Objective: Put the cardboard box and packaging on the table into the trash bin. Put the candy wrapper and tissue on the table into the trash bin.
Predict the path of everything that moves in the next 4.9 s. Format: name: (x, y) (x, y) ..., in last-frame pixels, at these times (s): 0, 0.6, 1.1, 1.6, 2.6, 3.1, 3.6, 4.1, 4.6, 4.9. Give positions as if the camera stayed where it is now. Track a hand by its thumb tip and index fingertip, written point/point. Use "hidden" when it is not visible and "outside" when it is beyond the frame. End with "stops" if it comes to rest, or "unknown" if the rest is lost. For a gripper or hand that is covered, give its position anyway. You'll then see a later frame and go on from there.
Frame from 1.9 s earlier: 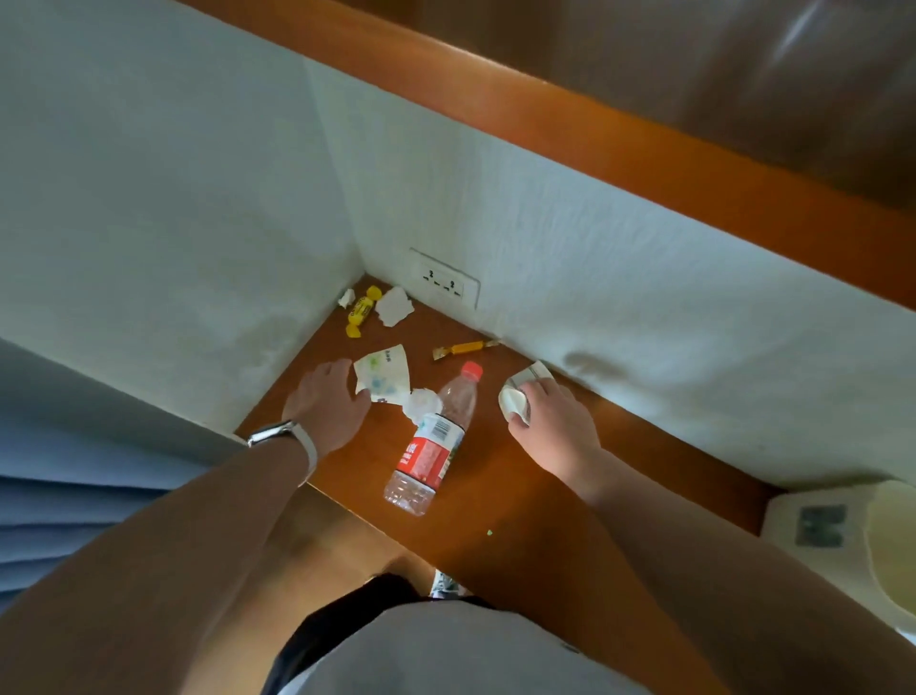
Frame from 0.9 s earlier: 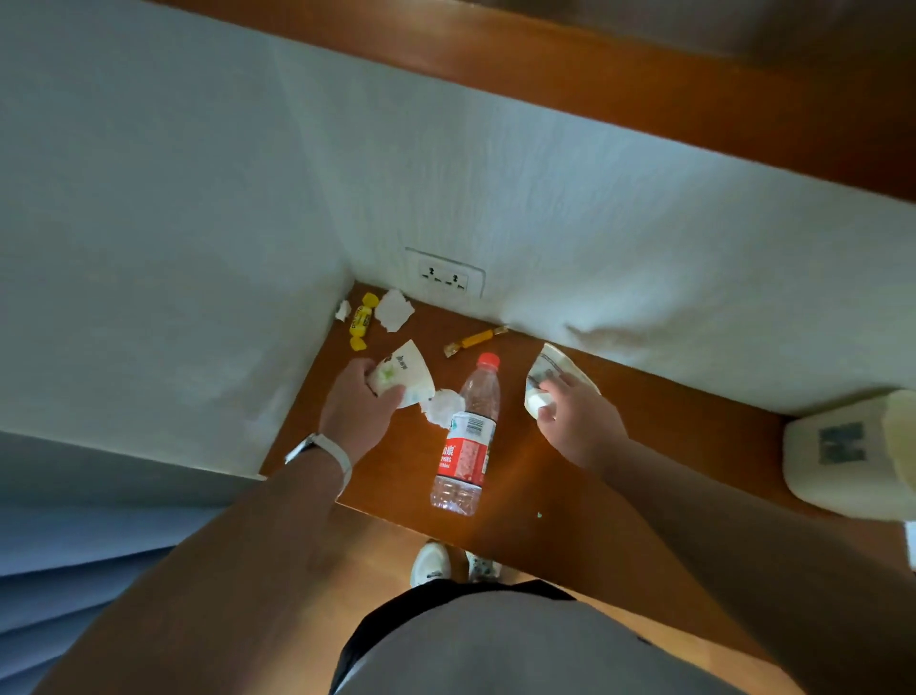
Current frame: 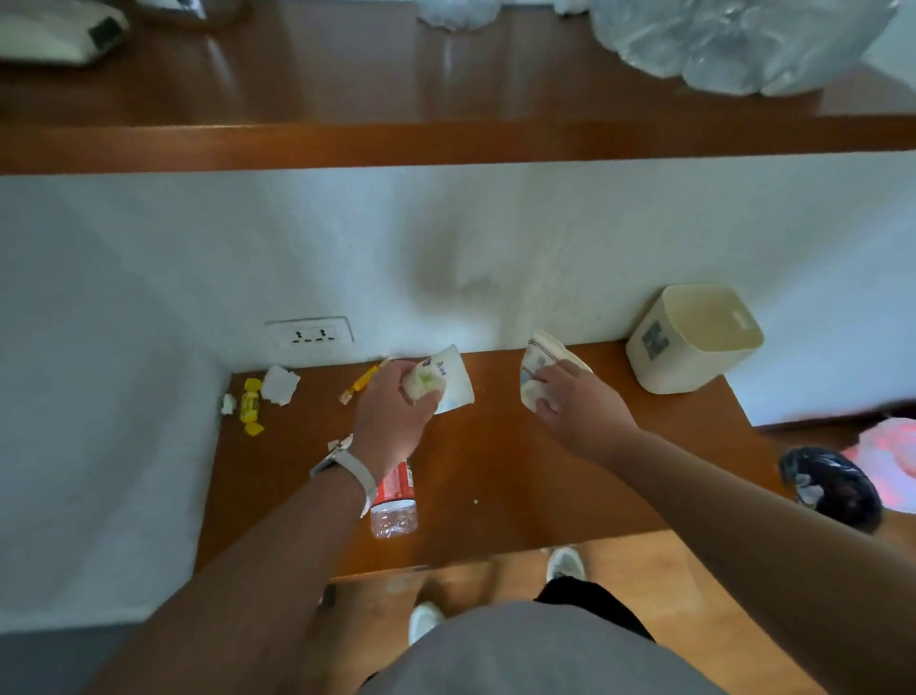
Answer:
flattened white paper cup with green print: (441, 381) (601, 337) (679, 307) (691, 317) (688, 331) stops
crushed white paper packaging with gray print: (547, 368) (673, 325) (716, 311) (714, 326) (700, 328) (693, 330) stops
crumpled white tissue: (357, 447) (357, 447) (357, 447) (357, 447) (357, 447) (357, 447) (357, 447) (357, 447) (355, 446) (338, 459)
left hand: (440, 386)/(419, 367) (612, 339)/(591, 322) (702, 304)/(678, 293) (723, 319)/(702, 304) (703, 350)/(681, 317) (578, 395)/(562, 366) (366, 440)/(353, 417) (332, 453)/(324, 428) (347, 459)/(349, 436) (332, 460)/(332, 454)
right hand: (542, 396)/(534, 382) (699, 345)/(688, 325) (764, 322)/(751, 309) (753, 340)/(743, 327) (745, 343)/(719, 325) (636, 373)/(612, 346) (429, 409)/(420, 378) (371, 403)/(371, 388) (370, 380)/(363, 383) (371, 385)/(359, 387)

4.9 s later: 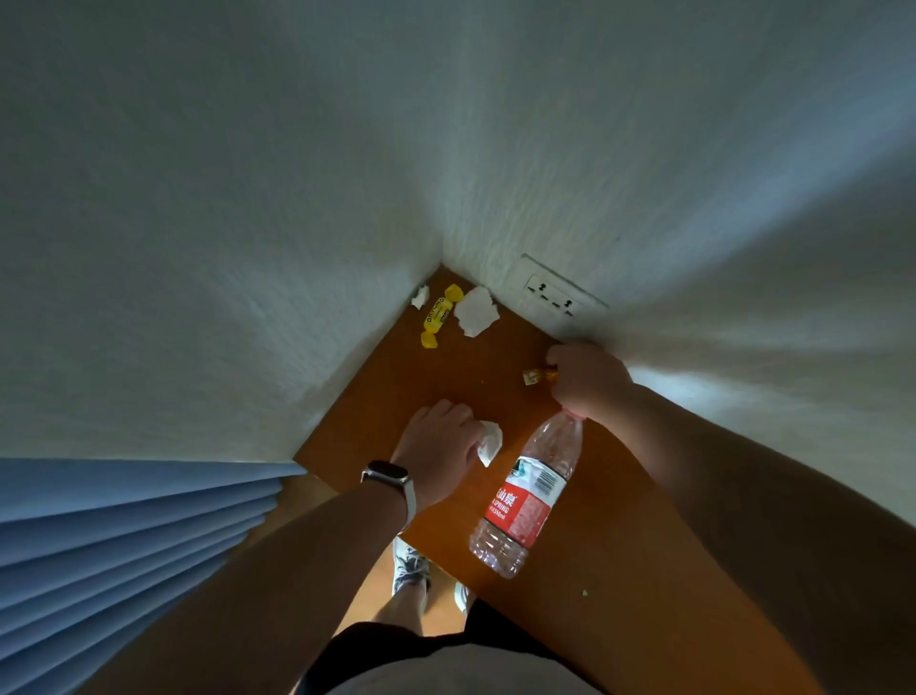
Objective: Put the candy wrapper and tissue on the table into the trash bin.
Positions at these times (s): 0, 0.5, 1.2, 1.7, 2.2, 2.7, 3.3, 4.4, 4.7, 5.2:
crumpled white tissue: (488, 441) (492, 414) (641, 448) (899, 585) outside outside hidden hidden hidden hidden
orange candy wrapper: (542, 375) (554, 359) (721, 446) outside outside outside hidden hidden hidden hidden
left hand: (481, 436)/(483, 426) (477, 419)/(479, 407) (620, 441)/(620, 432) (880, 563)/(866, 546) outside outside outside (520, 403)/(516, 360) (445, 353)/(439, 315) (444, 322)/(442, 297)
right hand: (566, 386)/(553, 379) (567, 367)/(564, 361) (738, 470)/(736, 451) outside outside outside outside (630, 445)/(632, 409) (512, 381)/(515, 348) (465, 335)/(461, 298)

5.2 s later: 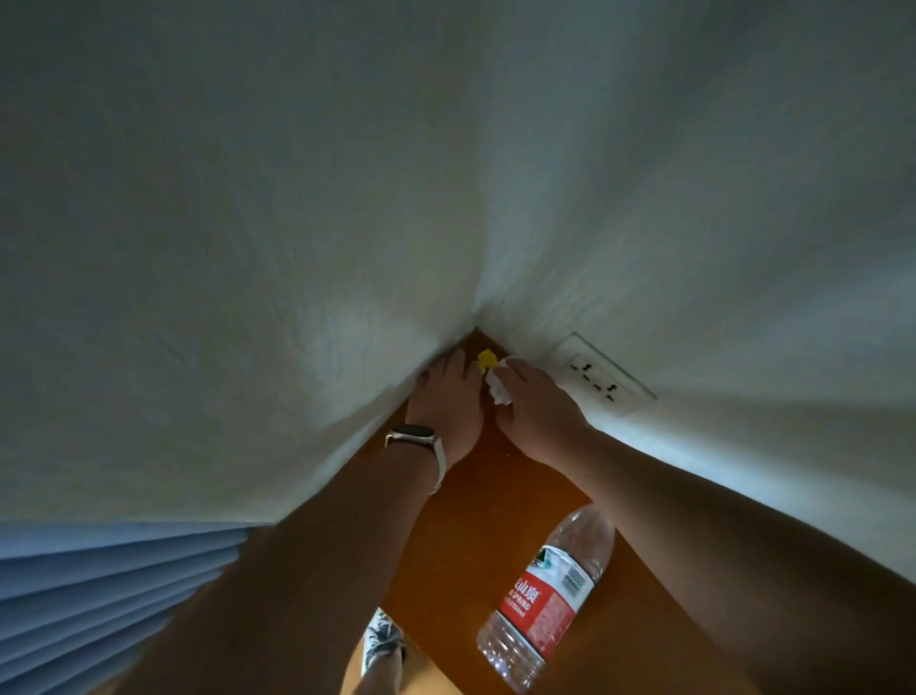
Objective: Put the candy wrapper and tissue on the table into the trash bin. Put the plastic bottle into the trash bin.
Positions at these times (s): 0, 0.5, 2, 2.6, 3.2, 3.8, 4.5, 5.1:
yellow candy wrapper: (485, 361) (484, 382) (898, 627) outside outside hidden hidden hidden
flat white tissue piece: (498, 383) (501, 400) (907, 675) outside outside hidden hidden hidden
left hand: (477, 387)/(476, 360) (468, 403)/(464, 377) (904, 652)/(903, 628) outside outside outside outside (650, 660)/(644, 581)
right hand: (498, 404)/(497, 364) (507, 408)/(497, 397) outside outside outside outside outside outside/(780, 686)

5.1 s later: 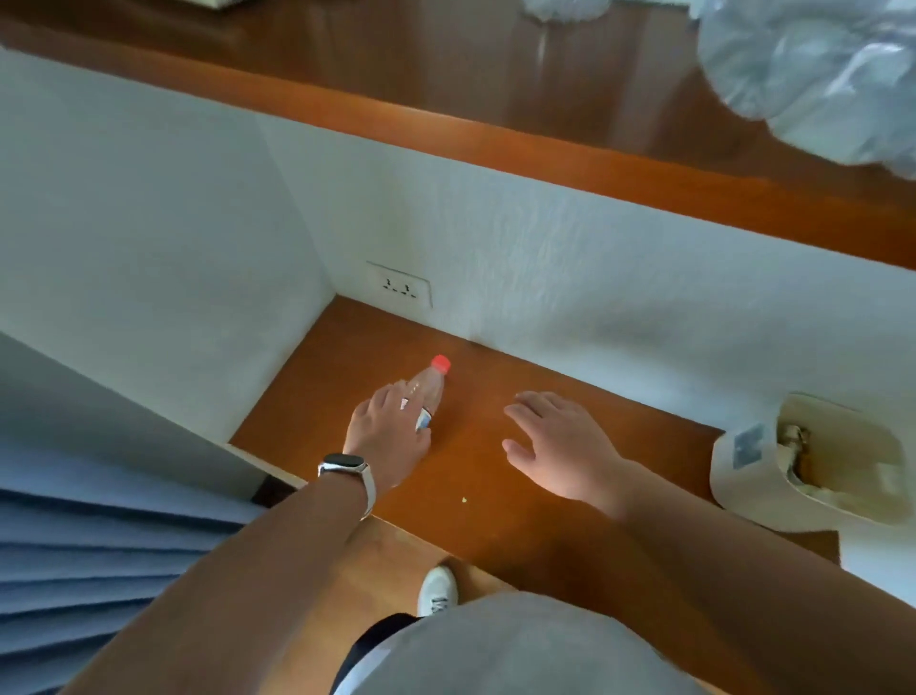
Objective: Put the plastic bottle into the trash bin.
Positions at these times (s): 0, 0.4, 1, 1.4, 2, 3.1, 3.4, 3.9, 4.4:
plastic bottle with red cap and label: (419, 406) (413, 412) (436, 384) (511, 385) (763, 425) (907, 428) (894, 428) (850, 457) (846, 476)
left hand: (429, 420)/(418, 379) (422, 425)/(394, 391) (441, 401)/(428, 375) (515, 413)/(508, 372) (785, 449)/(762, 408) outside/(900, 411) outside/(888, 402) (873, 483)/(828, 444) (841, 522)/(787, 462)
right hand: (501, 438)/(503, 403) (444, 449)/(455, 421) (463, 426)/(470, 423) (519, 441)/(518, 440) (765, 483)/(753, 489) outside outside outside/(896, 455) outside/(884, 465)

